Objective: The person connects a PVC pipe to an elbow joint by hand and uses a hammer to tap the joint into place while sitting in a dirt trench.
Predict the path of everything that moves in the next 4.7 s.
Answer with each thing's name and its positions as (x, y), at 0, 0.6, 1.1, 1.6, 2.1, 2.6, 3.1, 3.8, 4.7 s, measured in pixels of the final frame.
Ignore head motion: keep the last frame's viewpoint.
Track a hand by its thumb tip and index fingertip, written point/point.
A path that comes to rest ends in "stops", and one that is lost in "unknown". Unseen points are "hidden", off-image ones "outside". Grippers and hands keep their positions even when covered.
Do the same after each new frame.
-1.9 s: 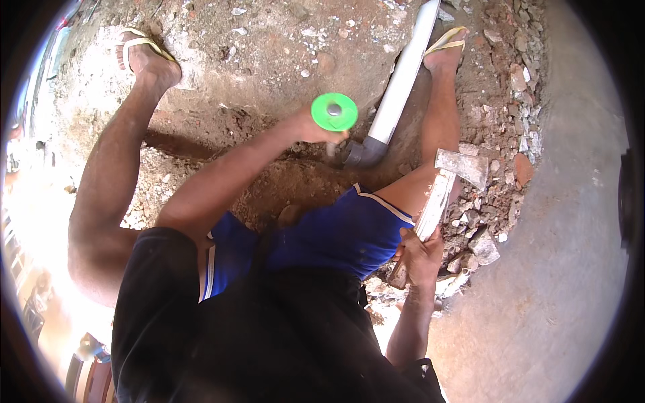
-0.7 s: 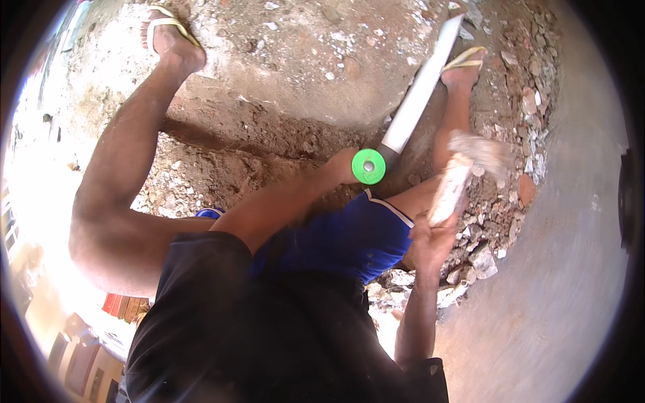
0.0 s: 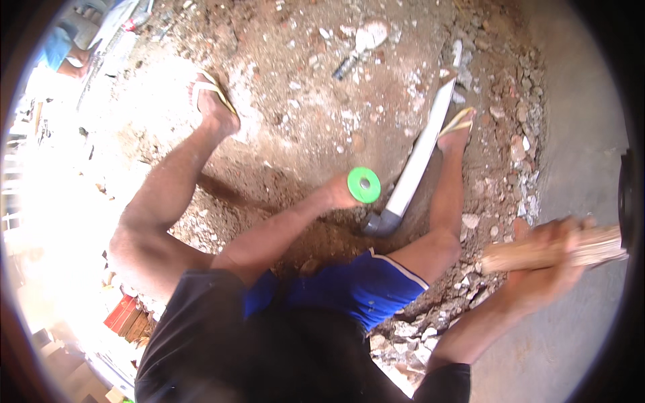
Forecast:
chisel with green hand guard: (363, 186) (388, 214) (389, 242) (392, 262) (439, 265) (456, 210) (443, 191) (407, 206) (341, 179)
wooden-handled hatchet hammer: (584, 247) (603, 209) (560, 253) (526, 303) (482, 255) (490, 207) (487, 200) (447, 208) (501, 227)
left hand: (366, 202)/(372, 190) (392, 227)/(393, 207) (395, 252)/(399, 226) (403, 268)/(404, 244) (439, 259)/(445, 240) (405, 228)/(404, 201) (367, 232)/(367, 230) (362, 227)/(367, 218) (351, 189)/(347, 184)
right hand: (571, 232)/(582, 216) (582, 189)/(591, 170) (514, 249)/(538, 217) (479, 295)/(501, 285) (446, 266)/(459, 245) (460, 216)/(471, 205) (458, 202)/(469, 196) (418, 216)/(429, 205) (491, 240)/(499, 239)

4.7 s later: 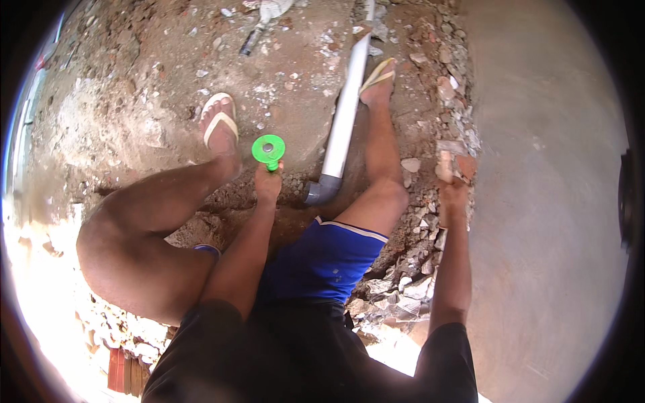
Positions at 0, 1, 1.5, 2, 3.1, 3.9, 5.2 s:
chisel with green hand guard: (269, 155) (256, 158) (256, 158) (256, 158) (253, 157) (284, 153) (343, 163)
wooden-handled hatchet hammer: (446, 166) (443, 177) (443, 177) (443, 177) (445, 179) (521, 184) (547, 127)
left hand: (282, 163)/(277, 159) (317, 207)/(311, 198) (319, 207)/(310, 197) (321, 207)/(312, 197) (267, 166)/(254, 167) (306, 162)/(295, 159) (346, 182)/(335, 170)
right hand: (439, 181)/(447, 178) (314, 174)/(311, 168) (313, 180)/(314, 182) (312, 177)/(315, 179) (416, 152)/(425, 143) (503, 205)/(533, 182) (524, 108)/(535, 105)

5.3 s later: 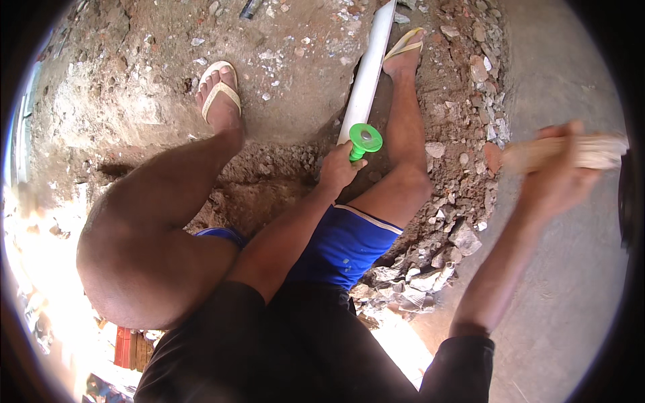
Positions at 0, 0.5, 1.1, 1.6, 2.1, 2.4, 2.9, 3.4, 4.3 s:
chisel with green hand guard: (362, 143) (371, 149) (366, 144) (369, 156) (372, 156) (374, 156) (370, 163) (367, 174) (375, 162)
wooden-handled hatchet hammer: (584, 153) (615, 203) (564, 182) (543, 205) (546, 227) (522, 180) (409, 210) (439, 209) (526, 238)
left hand: (365, 163)/(354, 149) (370, 171)/(362, 157) (363, 169)/(358, 153) (370, 179)/(364, 167) (365, 180)/(363, 168) (363, 182)/(362, 166) (364, 186)/(363, 172) (365, 190)/(362, 180) (373, 186)/(367, 170)
right hand: (563, 122)/(569, 123) (589, 166)/(594, 173) (505, 170)/(526, 170) (507, 190)/(512, 187) (501, 204)/(517, 201) (489, 207)/(495, 201) (390, 229)/(395, 231) (421, 228)/(419, 229) (499, 227)/(501, 223)

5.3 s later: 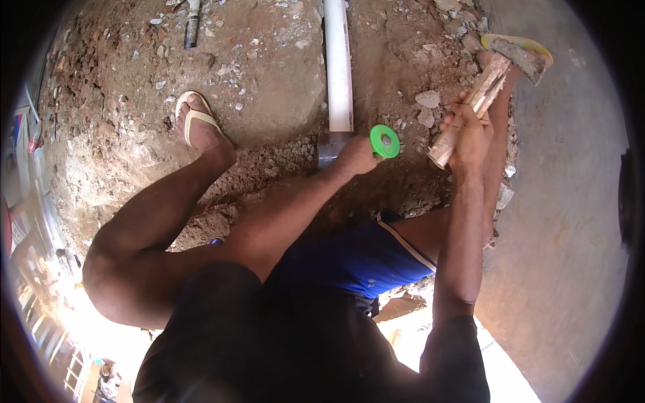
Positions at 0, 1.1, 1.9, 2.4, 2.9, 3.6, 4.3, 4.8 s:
chisel with green hand guard: (383, 142) (386, 146) (392, 170) (376, 150) (369, 142) (366, 132) (373, 139) (367, 144)
wooden-handled hatchet hammer: (488, 88) (434, 163) (439, 146) (448, 166) (445, 166) (449, 143) (485, 120) (411, 141)
left hand: (381, 157)/(377, 147) (381, 159)/(376, 151) (378, 177)/(380, 170) (377, 164)/(378, 145) (374, 151)/(368, 137) (374, 145)/(367, 136) (376, 152)/(368, 143) (374, 157)/(367, 140)
right hand: (459, 105)/(461, 95) (419, 194)/(425, 178) (424, 159)/(421, 155) (431, 181)/(429, 175) (426, 182)/(427, 173) (422, 165)/(426, 157) (447, 149)/(460, 138) (394, 167)/(400, 163)

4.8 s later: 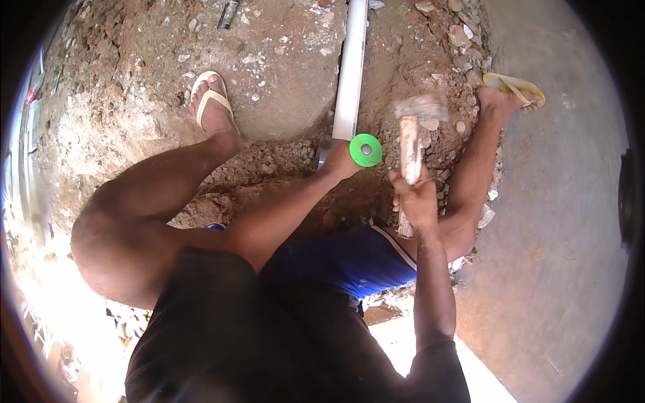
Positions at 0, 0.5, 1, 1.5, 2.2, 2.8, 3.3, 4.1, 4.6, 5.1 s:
chisel with green hand guard: (365, 151) (342, 134) (335, 133) (335, 130) (351, 129) (355, 129) (359, 136) (350, 130) (341, 135) (336, 132)
wooden-handled hatchet hammer: (411, 151) (415, 126) (344, 107) outside outside (389, 110) (396, 141) (445, 180) (395, 138) (356, 69)
left hand: (369, 164)/(365, 148) (353, 145)/(348, 131) (349, 144)/(345, 126) (348, 141)/(342, 128) (359, 145)/(351, 140) (366, 150)/(357, 142) (365, 153)/(356, 143) (362, 147)/(354, 137) (349, 148)/(346, 135) (347, 144)/(342, 129)
right hand: (394, 173)/(399, 170) (399, 155)/(402, 145) (348, 135)/(357, 130) unknown

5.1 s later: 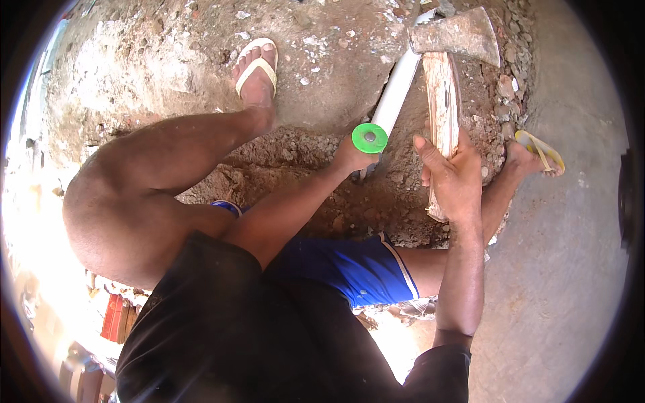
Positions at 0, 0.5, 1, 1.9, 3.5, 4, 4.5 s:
chisel with green hand guard: (369, 140) (370, 140) (373, 141) (390, 165) (407, 145) (432, 191) (400, 180)
wooden-handled hatchet hammer: (442, 104) (564, 101) (474, 5) (405, 171) (346, 31) stops
left hand: (377, 155)/(375, 139) (373, 152)/(371, 142) (376, 159)/(372, 147) (389, 167)/(390, 151) (403, 115)/(395, 114) (345, 171)/(338, 168) (338, 166)/(333, 164)
right hand: (415, 138)/(426, 137) (576, 62)/(562, 48) (432, 32)/(428, 22) (406, 197)/(408, 193) (388, 154)/(391, 146) (415, 175)/(414, 174) (385, 171)/(386, 168)

